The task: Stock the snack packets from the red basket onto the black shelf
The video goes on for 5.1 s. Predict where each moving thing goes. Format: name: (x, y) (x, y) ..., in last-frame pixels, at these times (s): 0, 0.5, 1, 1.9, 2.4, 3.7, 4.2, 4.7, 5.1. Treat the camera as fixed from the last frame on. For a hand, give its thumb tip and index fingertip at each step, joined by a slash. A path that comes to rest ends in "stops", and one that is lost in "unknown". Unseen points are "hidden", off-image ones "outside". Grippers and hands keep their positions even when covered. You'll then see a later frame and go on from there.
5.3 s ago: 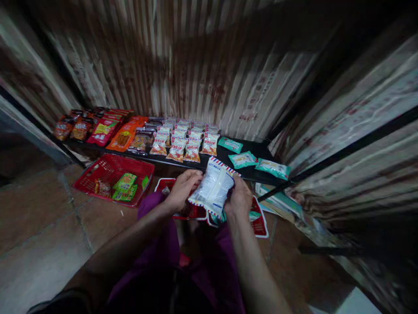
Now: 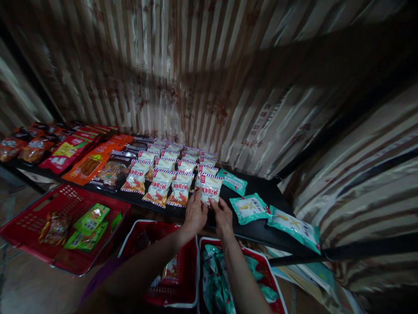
left hand: (203, 204)/(201, 189) (203, 212)/(202, 193) (203, 214)/(205, 196) (204, 216)/(206, 197) (204, 215)/(205, 196) (202, 215)/(205, 194) stops
right hand: (212, 199)/(213, 194) (210, 199)/(212, 194) (209, 198)/(210, 194) (213, 190)/(212, 186) (213, 190)/(212, 185) (227, 180)/(224, 177) (228, 167)/(217, 165) (227, 167)/(219, 166) (229, 160)/(221, 159)

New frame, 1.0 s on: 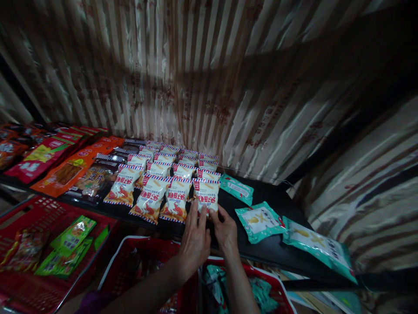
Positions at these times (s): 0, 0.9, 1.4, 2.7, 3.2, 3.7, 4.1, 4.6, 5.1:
right hand: (211, 210)/(212, 204) (216, 200)/(214, 195) (216, 200)/(214, 193) (232, 188)/(227, 184) (231, 172)/(218, 169) (230, 172)/(220, 171) (232, 163)/(223, 163) stops

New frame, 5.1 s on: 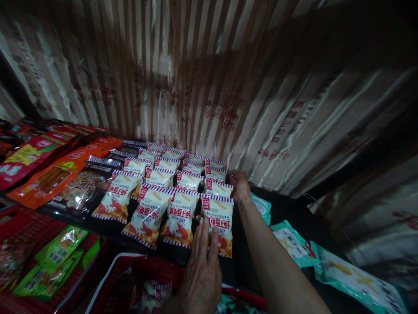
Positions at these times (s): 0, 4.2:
right hand: (243, 172)/(231, 170) (198, 142)/(196, 143)

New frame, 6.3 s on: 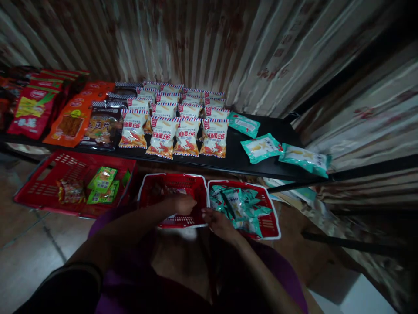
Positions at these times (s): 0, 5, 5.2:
left hand: (192, 209)/(192, 208) (198, 207)/(197, 194) (194, 207)/(195, 197)
right hand: (205, 215)/(200, 212) (203, 198)/(201, 190) unknown

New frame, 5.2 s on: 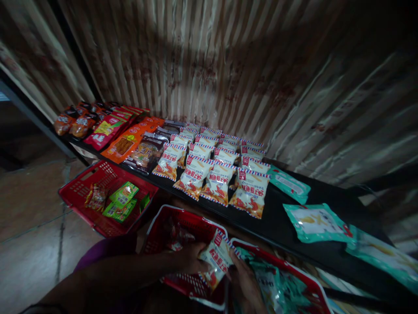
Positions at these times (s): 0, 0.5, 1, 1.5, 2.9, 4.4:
white shrimp snack packet with striped edges: (217, 258) (217, 281) (219, 278) (220, 278) (237, 243) (207, 264)
left hand: (210, 274)/(212, 257) (211, 298)/(212, 277) (211, 300)/(214, 278) (228, 278)/(222, 263) (237, 248)/(236, 234) (210, 262)/(208, 251)

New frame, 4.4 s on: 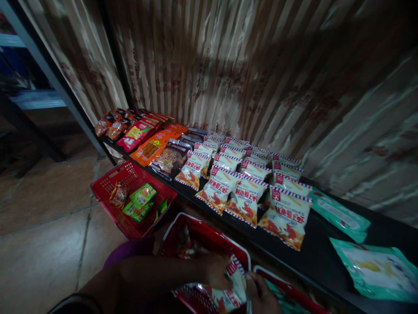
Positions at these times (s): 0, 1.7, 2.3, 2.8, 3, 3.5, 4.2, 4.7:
white shrimp snack packet with striped edges: (229, 288) (228, 295) (224, 286) (220, 277) (225, 289) (236, 298) (266, 294) (282, 298)

